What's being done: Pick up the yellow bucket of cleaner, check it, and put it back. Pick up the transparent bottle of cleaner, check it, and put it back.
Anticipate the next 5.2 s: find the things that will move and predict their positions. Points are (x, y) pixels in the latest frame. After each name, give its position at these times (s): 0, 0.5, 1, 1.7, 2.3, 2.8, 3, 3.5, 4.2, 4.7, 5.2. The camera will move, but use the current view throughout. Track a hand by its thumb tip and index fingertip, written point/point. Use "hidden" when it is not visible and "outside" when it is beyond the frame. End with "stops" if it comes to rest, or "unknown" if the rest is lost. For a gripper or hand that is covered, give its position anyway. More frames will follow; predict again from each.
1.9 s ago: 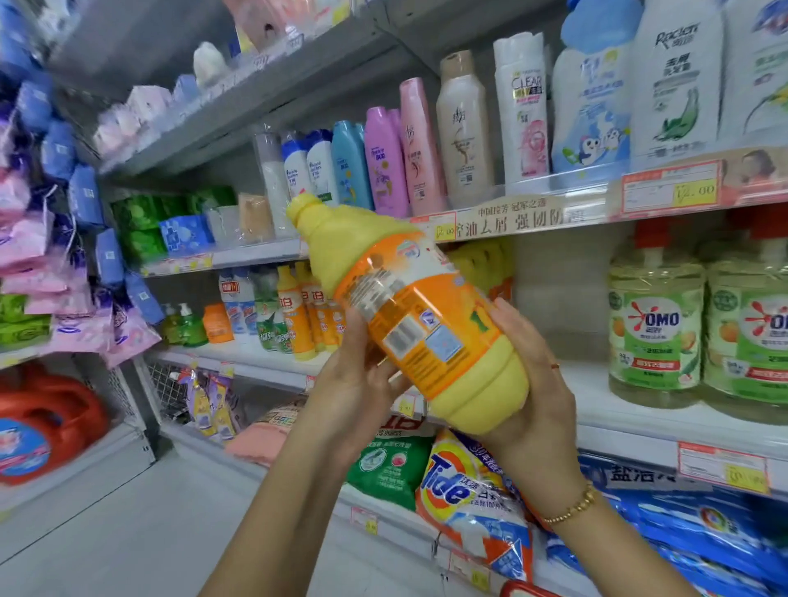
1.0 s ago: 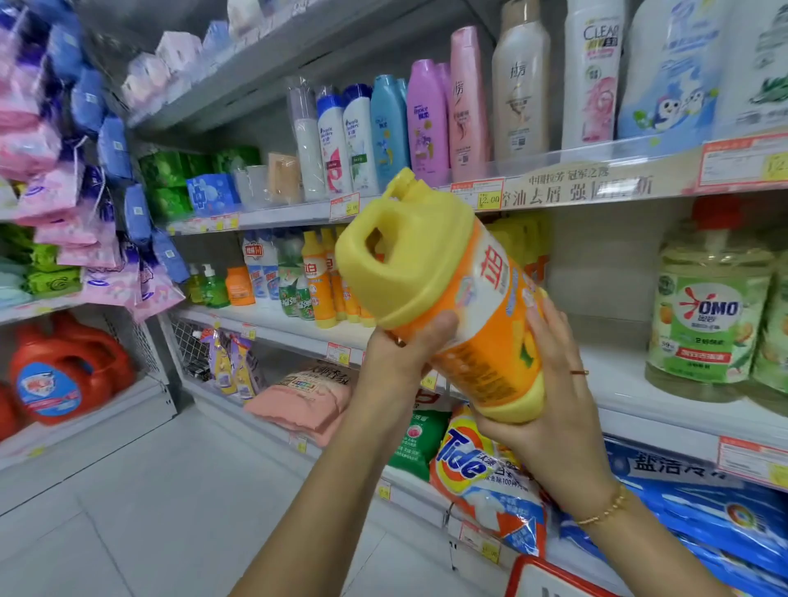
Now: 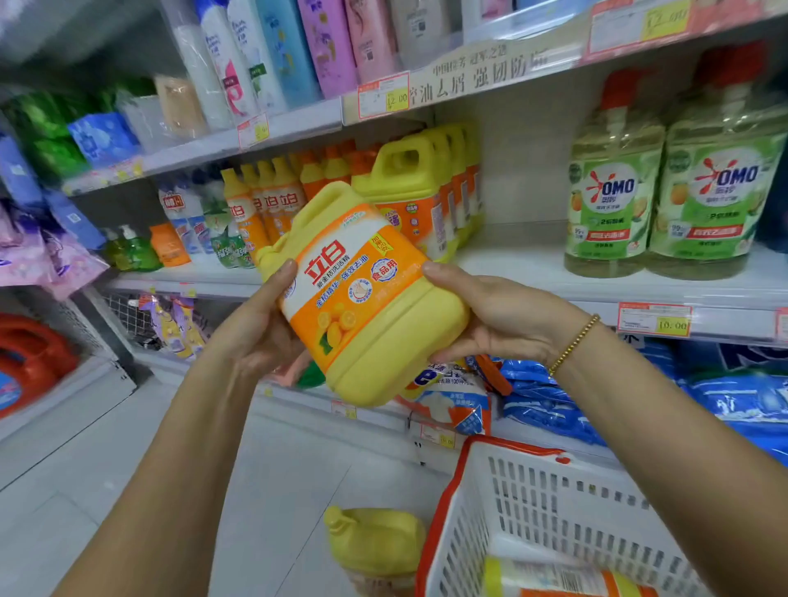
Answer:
yellow detergent jug with orange label: (363, 295) (495, 180) (498, 198) (496, 192) (536, 138) stops
yellow detergent jug with orange label: (377, 551) (377, 551) (377, 551) (377, 551) (377, 551) (373, 541) (369, 538) (398, 275) (565, 185) (534, 187) (522, 187)
left hand: (304, 258)/(325, 268) (463, 188)/(443, 145) (478, 205)/(465, 175) (424, 248)/(355, 209) (371, 337)/(372, 333) (345, 565)/(343, 519) (342, 564)/(342, 518) (401, 348)/(367, 293) (507, 238)/(498, 205) (476, 244)/(444, 222) (455, 249)/(440, 232)
right hand: (422, 276)/(405, 286) (492, 257)/(533, 182) (492, 250)/(532, 196) (500, 227)/(529, 185) (497, 248)/(506, 228) (389, 531)/(389, 509) (374, 506)/(377, 490) (430, 234)/(445, 220) (567, 234)/(594, 179) (543, 261)/(580, 197) (524, 269)/(553, 207)

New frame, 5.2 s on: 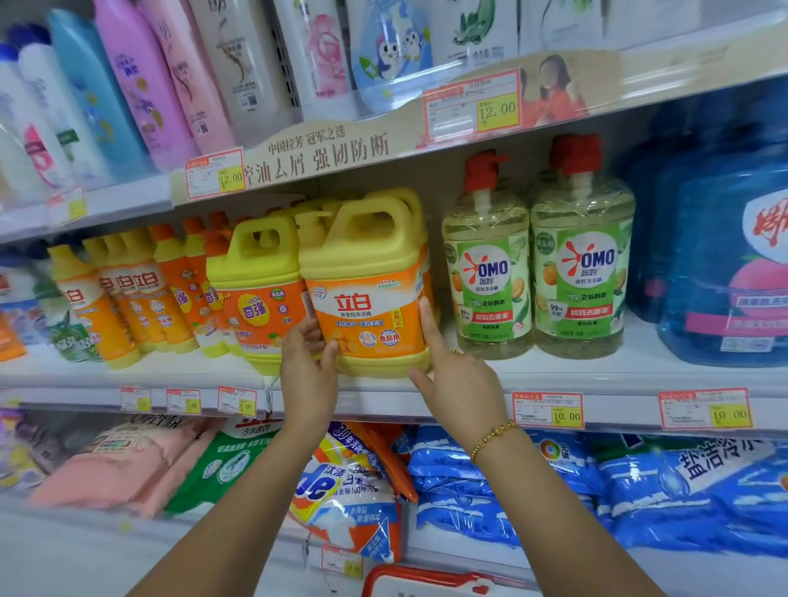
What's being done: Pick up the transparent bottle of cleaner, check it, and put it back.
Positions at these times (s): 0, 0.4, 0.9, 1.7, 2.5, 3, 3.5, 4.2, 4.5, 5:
yellow detergent jug with orange label: (366, 291) (221, 346) stops
clear OMO bottle with red pump: (489, 268) (485, 267) (479, 273) (353, 315) (142, 375) (141, 434) (153, 459) outside outside outside
left hand: (333, 338)/(316, 319) (500, 291)/(462, 250) (528, 258)/(460, 230) (332, 299)/(284, 213) (68, 408)/(149, 345) outside/(134, 359) (50, 405)/(159, 404) outside/(260, 578) outside outside
right hand: (409, 360)/(429, 292) (537, 326)/(553, 332) (591, 379)/(607, 357) (390, 494)/(427, 356) (217, 510)/(222, 364) (249, 422)/(154, 498) (239, 419)/(233, 449) (301, 594)/(297, 572) outside outside

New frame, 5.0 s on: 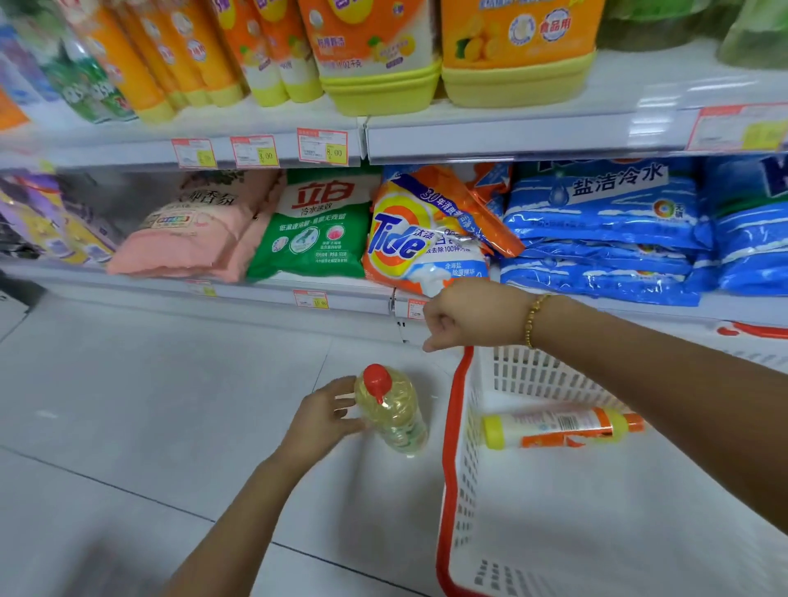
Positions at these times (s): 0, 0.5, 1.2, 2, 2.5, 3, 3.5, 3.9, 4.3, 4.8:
clear OMO bottle with red pump: (757, 31) (757, 31) outside outside outside outside (455, 73) (449, 102) (388, 188) (284, 388)
left hand: (374, 430)/(371, 389) (743, 2)/outside outside outside outside outside outside outside outside/(385, 47) (270, 428)/(228, 347)
right hand: (421, 343)/(443, 332) outside outside outside outside (642, 98)/outside outside outside (560, 146)/(476, 208) (442, 362)/(430, 341)

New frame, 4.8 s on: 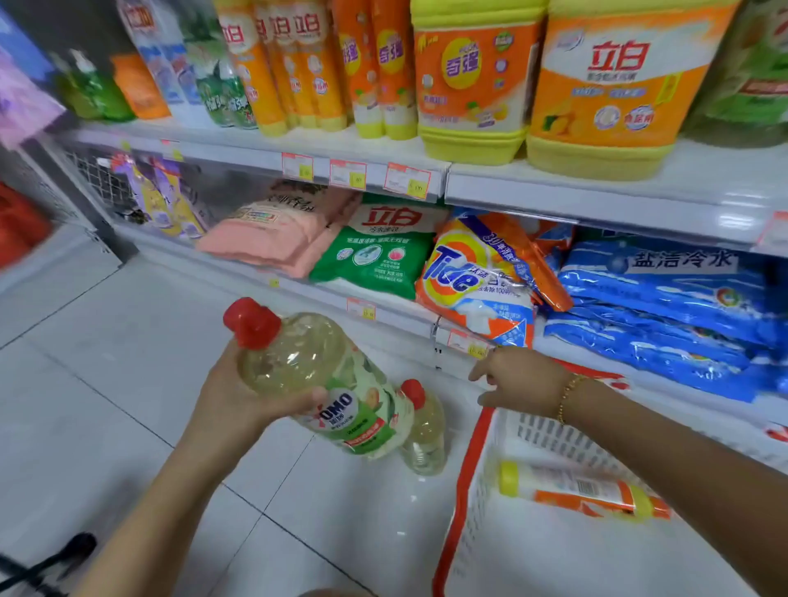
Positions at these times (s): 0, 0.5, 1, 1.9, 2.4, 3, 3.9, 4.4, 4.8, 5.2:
clear OMO bottle with red pump: (326, 382) (363, 449) (365, 461) hidden hidden hidden hidden hidden (375, 456) (375, 456)
clear OMO bottle with red pump: (745, 80) hidden hidden outside (782, 40) outside (779, 73) (622, 52) (610, 110) (563, 140)
left hand: (324, 408)/(300, 333) (369, 487)/(365, 412) (362, 496)/(373, 425) outside outside outside outside/(703, 24) (689, 25)/(540, 43) outside/(515, 29) (440, 24)/(478, 100)
right hand: (474, 394)/(465, 372) (464, 397)/(474, 391) (461, 395)/(471, 391) outside outside outside outside (662, 189)/(773, 19) (779, 86)/(613, 166) (715, 91)/(581, 197)

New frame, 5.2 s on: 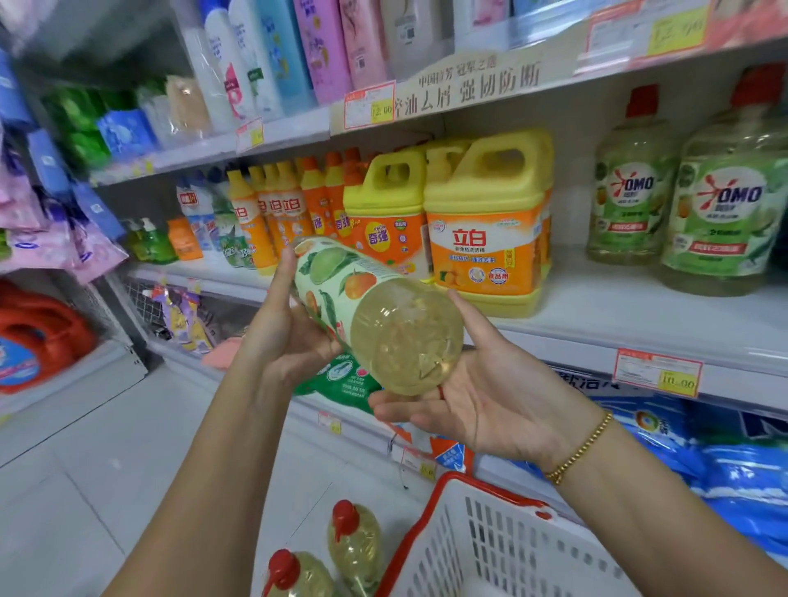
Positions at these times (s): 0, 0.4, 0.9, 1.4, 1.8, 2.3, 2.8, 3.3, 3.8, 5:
clear OMO bottle with red pump: (376, 314) (305, 348) (291, 459) (306, 512) (296, 517) stops
clear OMO bottle with red pump: (729, 195) (729, 195) (729, 195) (729, 195) (729, 195) (729, 195) (723, 200) (715, 221) (601, 208) (419, 214)
left hand: (298, 246)/(355, 275) (280, 311)/(295, 293) (305, 470)/(293, 412) (314, 542)/(304, 482) (287, 535)/(286, 509) (441, 390)/(436, 392) (740, 192)/(709, 184) (753, 270)/(719, 187) (693, 280)/(625, 159) (394, 191)/(391, 192)
right hand: (446, 291)/(365, 358) (374, 392)/(356, 399) (341, 516)/(330, 497) (340, 517)/(333, 495) (348, 512)/(336, 492) (498, 339)/(508, 341) (758, 318)/(760, 311) (752, 282)/outside (621, 332)/(696, 215) (453, 309)/(501, 205)

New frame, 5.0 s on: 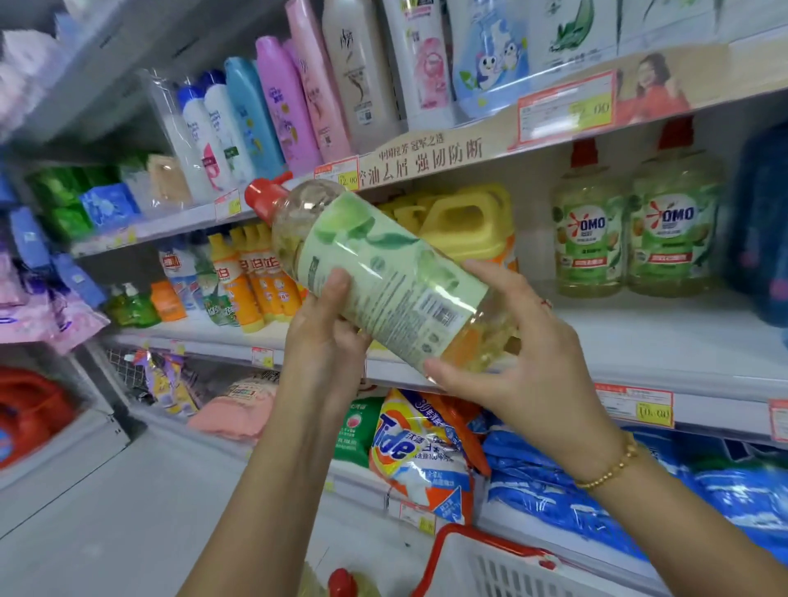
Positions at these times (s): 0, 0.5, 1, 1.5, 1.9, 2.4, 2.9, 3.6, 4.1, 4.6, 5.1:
clear OMO bottle with red pump: (384, 281) (387, 355) (320, 434) (159, 528) outside outside outside hidden hidden hidden hidden
clear OMO bottle with red pump: (587, 228) (587, 228) (587, 228) (587, 228) (587, 228) (587, 228) (587, 228) (594, 226) (572, 236) (634, 265) (570, 216)
left hand: (357, 264)/(361, 256) (309, 292)/(342, 305) (283, 362)/(301, 369) (160, 532)/(148, 490) outside outside (284, 557)/(262, 586) (630, 272)/(604, 251) (615, 227)/(554, 224) (704, 317)/(628, 228) (734, 287)/(558, 170)
right hand: (423, 368)/(456, 269) (449, 315)/(399, 342) (364, 438)/(365, 439) (336, 562)/(333, 555) (314, 581)/(320, 580) (321, 592)/(321, 578) (380, 489)/(424, 497) (669, 343)/(707, 353) (675, 289)/(683, 269) (648, 332)/(679, 259) (632, 358)/(644, 212)

